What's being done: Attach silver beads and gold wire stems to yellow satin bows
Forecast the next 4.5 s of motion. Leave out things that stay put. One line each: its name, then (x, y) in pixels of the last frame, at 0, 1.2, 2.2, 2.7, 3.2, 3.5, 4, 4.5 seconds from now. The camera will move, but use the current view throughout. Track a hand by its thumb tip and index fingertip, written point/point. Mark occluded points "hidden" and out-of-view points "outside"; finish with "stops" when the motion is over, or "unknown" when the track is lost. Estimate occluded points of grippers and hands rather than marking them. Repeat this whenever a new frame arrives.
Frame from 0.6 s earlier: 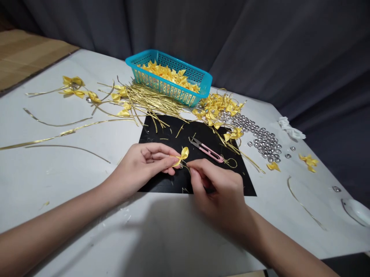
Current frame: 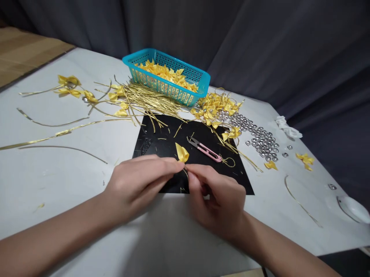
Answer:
yellow satin bow with silver bead and gold wire stem: (182, 155) (178, 158) (184, 163) (178, 154) (177, 155) (178, 156) (177, 155) (180, 159)
left hand: (169, 172)/(184, 172) (179, 166)/(178, 151) (173, 173)/(178, 162) (173, 164)/(181, 162) (177, 163)/(177, 155) (179, 159)/(182, 158) (179, 155)/(183, 157) (181, 158)/(182, 163)
right hand: (192, 176)/(183, 171) (188, 171)/(179, 171) (190, 179)/(184, 179) (189, 168)/(183, 171) (188, 166)/(179, 163) (185, 166)/(179, 165) (199, 166)/(190, 161) (189, 172)/(183, 175)

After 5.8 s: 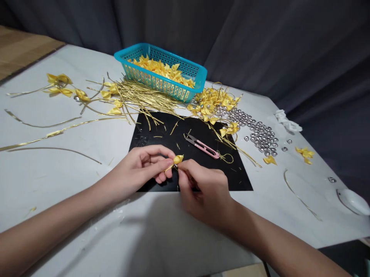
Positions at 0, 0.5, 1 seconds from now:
right hand: (181, 175)/(177, 178) (175, 168)/(176, 167) (181, 171)/(178, 178)

